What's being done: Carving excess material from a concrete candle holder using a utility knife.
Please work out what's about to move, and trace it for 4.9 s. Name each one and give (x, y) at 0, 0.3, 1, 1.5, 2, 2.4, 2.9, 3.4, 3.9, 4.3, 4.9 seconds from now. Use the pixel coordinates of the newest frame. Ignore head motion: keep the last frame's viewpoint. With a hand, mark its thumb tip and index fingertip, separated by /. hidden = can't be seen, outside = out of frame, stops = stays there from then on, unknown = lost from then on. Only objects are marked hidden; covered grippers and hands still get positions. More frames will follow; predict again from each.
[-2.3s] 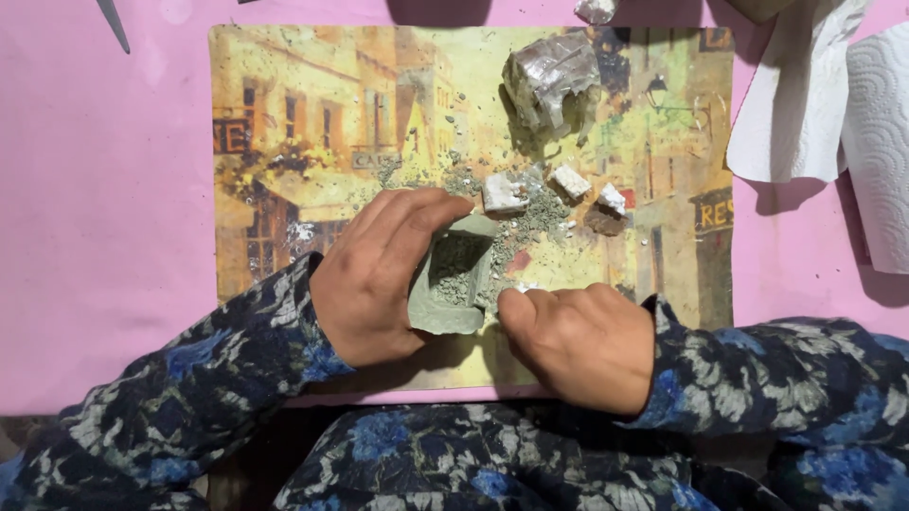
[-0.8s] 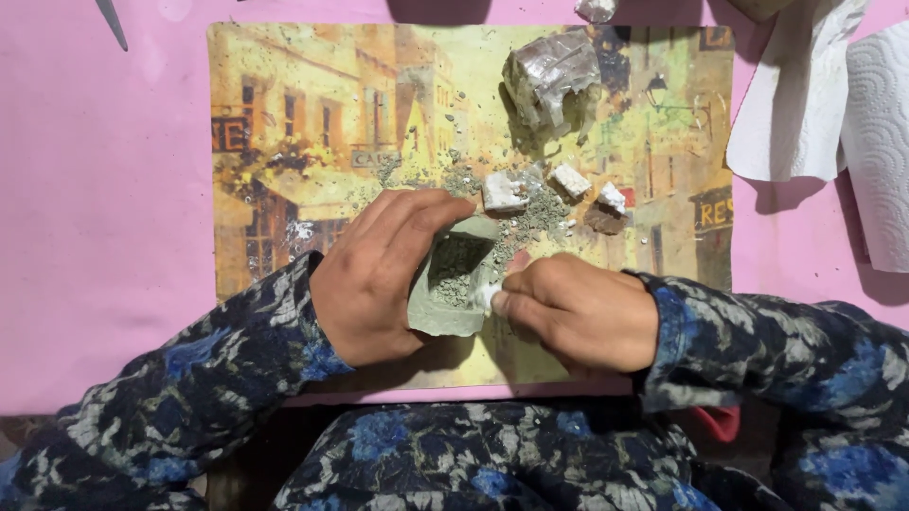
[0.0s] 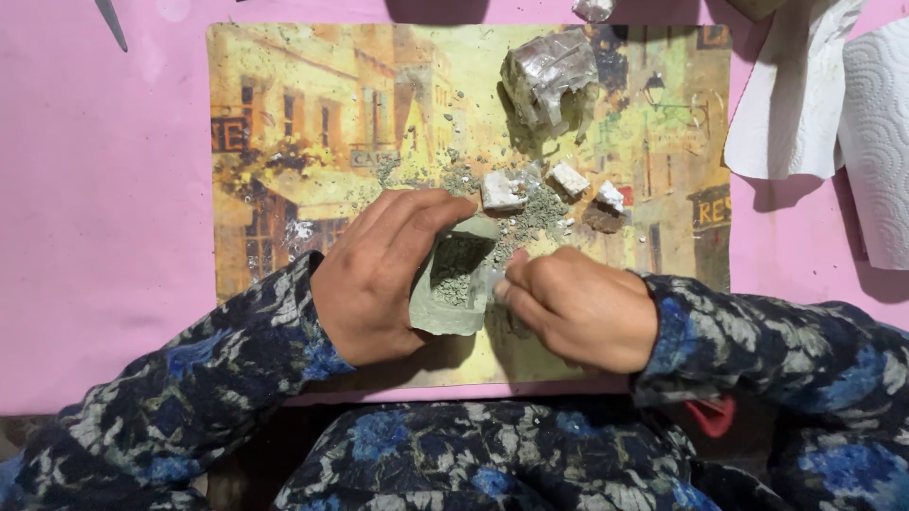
gray-green concrete candle holder: (453, 277) (450, 276) (433, 274) (434, 262) (434, 260) (437, 260) (442, 268) (447, 271) stops
utility knife: (496, 288) (487, 295) (540, 234) (524, 261) (488, 232) (488, 233) (478, 271) (477, 279) (476, 282) stops
left hand: (460, 326)/(468, 204) (464, 332)/(464, 201) (427, 320)/(463, 194) (412, 300)/(443, 191) (445, 330)/(464, 189) (454, 312)/(449, 187) (458, 339)/(460, 198) (458, 316)/(464, 201) (457, 318)/(466, 199) (455, 320)/(465, 203) (457, 327)/(463, 206)
right hand: (497, 289)/(530, 308) (488, 298)/(536, 337) (546, 252)/(573, 264) (524, 282)/(561, 286) (487, 245)/(525, 258) (487, 241)/(524, 256) (482, 279)/(524, 296) (485, 286)/(529, 303) (482, 288)/(524, 307) (481, 293)/(530, 315) (481, 282)/(523, 301)

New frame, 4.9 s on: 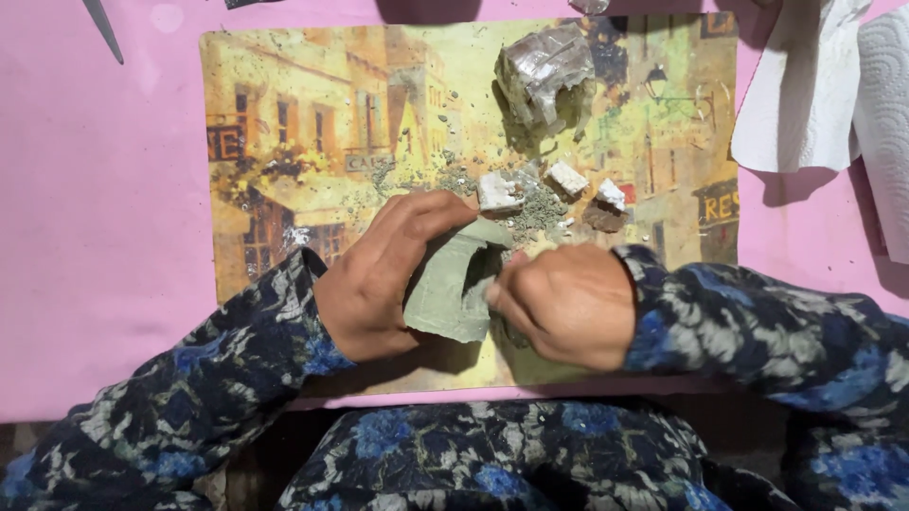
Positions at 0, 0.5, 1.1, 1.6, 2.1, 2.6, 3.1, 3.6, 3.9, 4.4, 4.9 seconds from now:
gray-green concrete candle holder: (454, 280) (457, 282) (458, 283) (445, 265) (435, 248) (446, 263) (443, 214) (475, 164) (459, 227) (443, 228) (448, 240)
utility knife: (484, 292) (485, 295) (484, 295) (519, 263) (521, 320) (519, 322) (533, 291) (559, 289) (549, 286) (522, 301) (525, 305)
left hand: (465, 332)/(468, 212) (463, 334)/(471, 213) (468, 322)/(471, 215) (461, 288)/(456, 219) (474, 294)/(452, 238) (468, 320)/(470, 228) (458, 266)/(507, 255) (465, 230)/(551, 199) (429, 287)/(471, 219) (461, 280)/(437, 153) (408, 302)/(446, 178)
right hand: (489, 287)/(532, 306) (488, 303)/(529, 315) (489, 302)/(527, 316) (510, 278)/(557, 278) (546, 309)/(485, 254) (536, 324)/(477, 284) (565, 289)/(519, 252) (598, 300)/(535, 251) (568, 286)/(490, 221) (541, 310)/(473, 249) (538, 319)/(472, 255)

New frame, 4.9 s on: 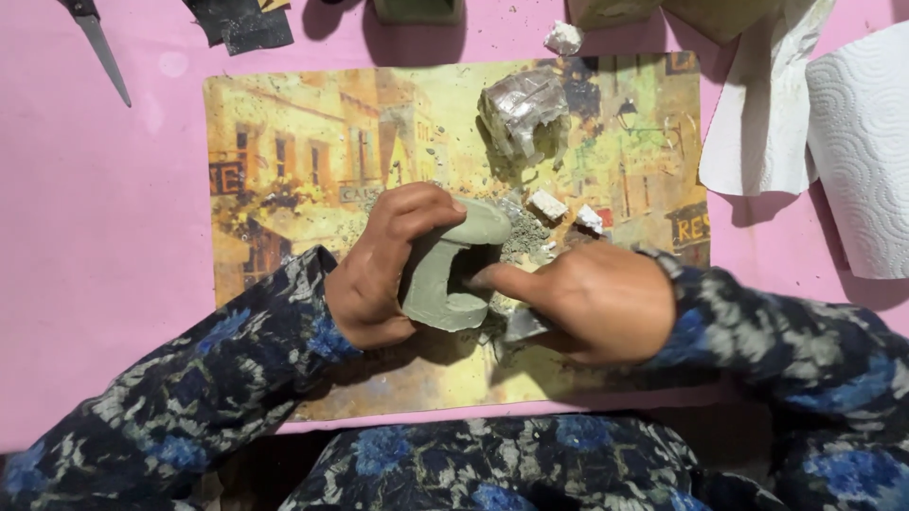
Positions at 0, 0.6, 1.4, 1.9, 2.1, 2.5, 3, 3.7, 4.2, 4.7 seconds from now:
gray-green concrete candle holder: (453, 264) (456, 264) (455, 263) (453, 262) (457, 264) (442, 219) (447, 242) (449, 241) (440, 238) (428, 227)
utility knife: (527, 325) (525, 327) (528, 323) (528, 320) (518, 327) (534, 319) (508, 324) (524, 328) (531, 326) (539, 310)
left hand: (417, 324)/(450, 208) (451, 307)/(465, 218) (429, 303)/(464, 209) (441, 301)/(464, 211) (464, 277)/(470, 224) (446, 269)/(489, 243) (455, 253)/(467, 216) (451, 262)/(468, 215) (462, 281)/(456, 195) (448, 279)/(426, 154)
right hand: (540, 339)/(475, 279) (542, 346)/(474, 279) (545, 333)/(488, 281) (537, 342)/(498, 284) (550, 330)/(486, 282) (562, 321)/(501, 270) (531, 329)/(475, 279) (557, 331)/(468, 264) (561, 336)/(474, 251) (520, 349)/(523, 269)

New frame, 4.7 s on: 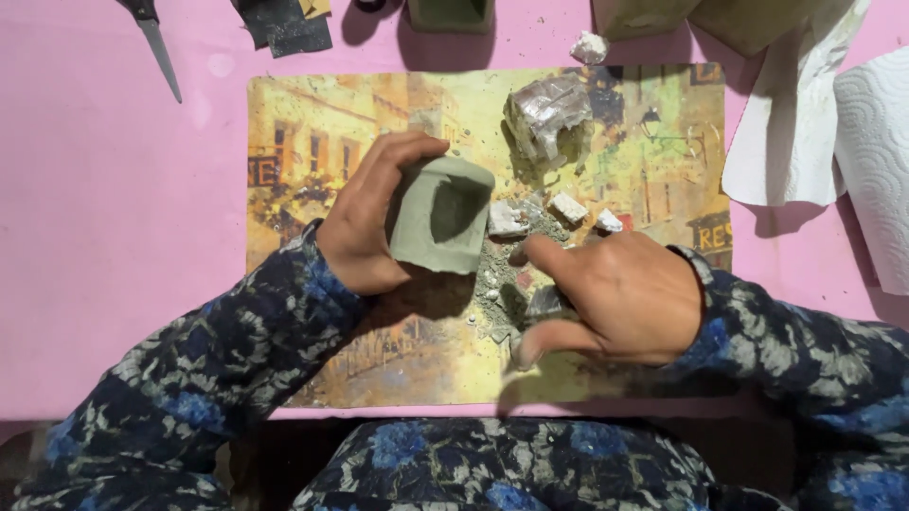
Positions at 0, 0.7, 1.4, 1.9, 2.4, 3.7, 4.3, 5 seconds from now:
gray-green concrete candle holder: (440, 216) (459, 237) (458, 252) (451, 280) (436, 224) (425, 224) (436, 225) (435, 226)
utility knife: (548, 302) (554, 204) (575, 244) (550, 304) (531, 308) (519, 242) stops
left hand: (459, 268)/(441, 144) (455, 313)/(427, 162) (423, 317)/(467, 180) (418, 238)/(469, 204) (387, 250)/(464, 181) (394, 253)/(442, 173) (395, 203)/(459, 180) (437, 285)/(455, 166)
right hand: (527, 340)/(533, 263) (551, 219)/(580, 238) (528, 284)/(525, 209) (504, 347)/(504, 224) (481, 332)/(523, 220) (529, 255)/(559, 253) stops

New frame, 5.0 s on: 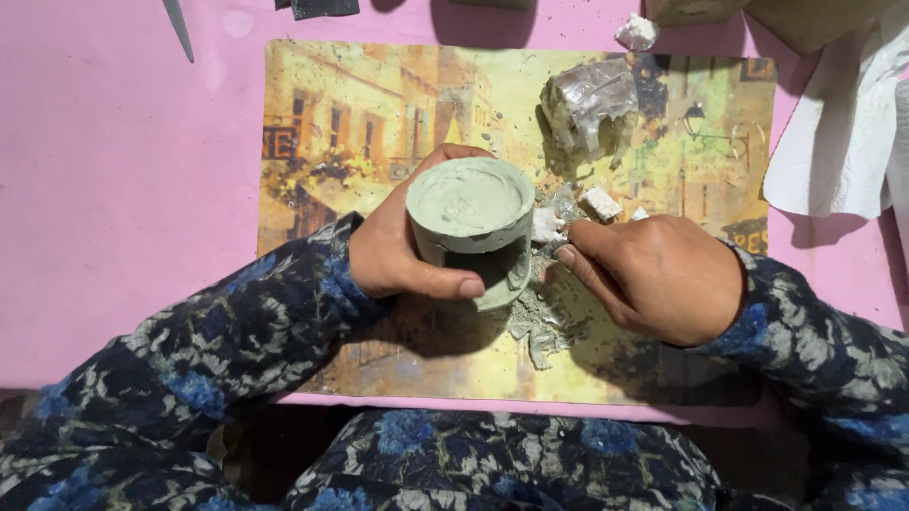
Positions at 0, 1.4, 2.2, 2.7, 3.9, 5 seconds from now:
gray-green concrete candle holder: (473, 227) (474, 204) (442, 184) (451, 191) (478, 184) (466, 190)
utility knife: (554, 247) (553, 249) (552, 256) (552, 257) (571, 196) (560, 228)
left hand: (473, 287)/(495, 167) (458, 276)/(490, 140) (433, 213)/(459, 108) (458, 205)/(422, 77) (482, 248)/(449, 120) (497, 252)/(458, 152)
right hand: (563, 260)/(589, 260) (561, 268)/(588, 262) (560, 273)/(592, 270) (567, 273)/(589, 265) (579, 215)/(614, 213) (582, 252)/(601, 254)

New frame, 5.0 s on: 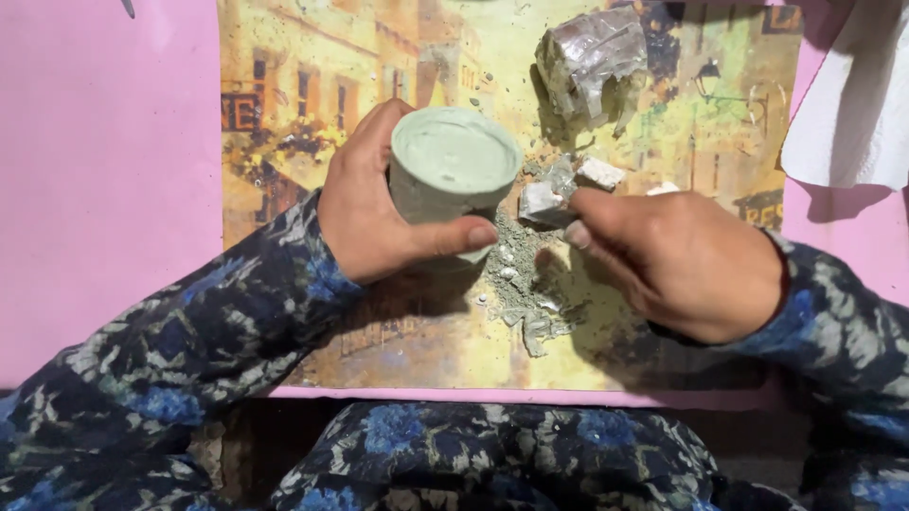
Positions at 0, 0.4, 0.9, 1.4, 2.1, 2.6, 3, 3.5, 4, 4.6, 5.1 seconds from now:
gray-green concrete candle holder: (452, 177) (431, 167) (453, 177) (460, 173) (468, 183) (467, 183) (470, 185) (467, 185) (478, 191) stops
utility knife: (554, 216) (543, 226) (532, 180) (532, 165) (535, 184) (527, 189) hidden hidden hidden hidden hidden
left hand: (486, 243)/(442, 136) (448, 228)/(443, 102) (480, 229)/(453, 116) (490, 214)/(459, 113) (498, 234)/(468, 125) (496, 231)/(466, 125) (497, 239)/(468, 129) (496, 235)/(465, 129) (504, 246)/(467, 146) (500, 236)/(469, 134) (501, 249)/(470, 139)
right hand: (577, 241)/(598, 243) (568, 265)/(604, 260) (546, 204)/(589, 209) (539, 189)/(581, 191) (541, 205)/(571, 206) (525, 214)/(554, 217) (533, 215)/(559, 213) (533, 210)/(565, 204) (541, 225)/(564, 226) (522, 227)/(546, 221) (523, 234)/(556, 230)

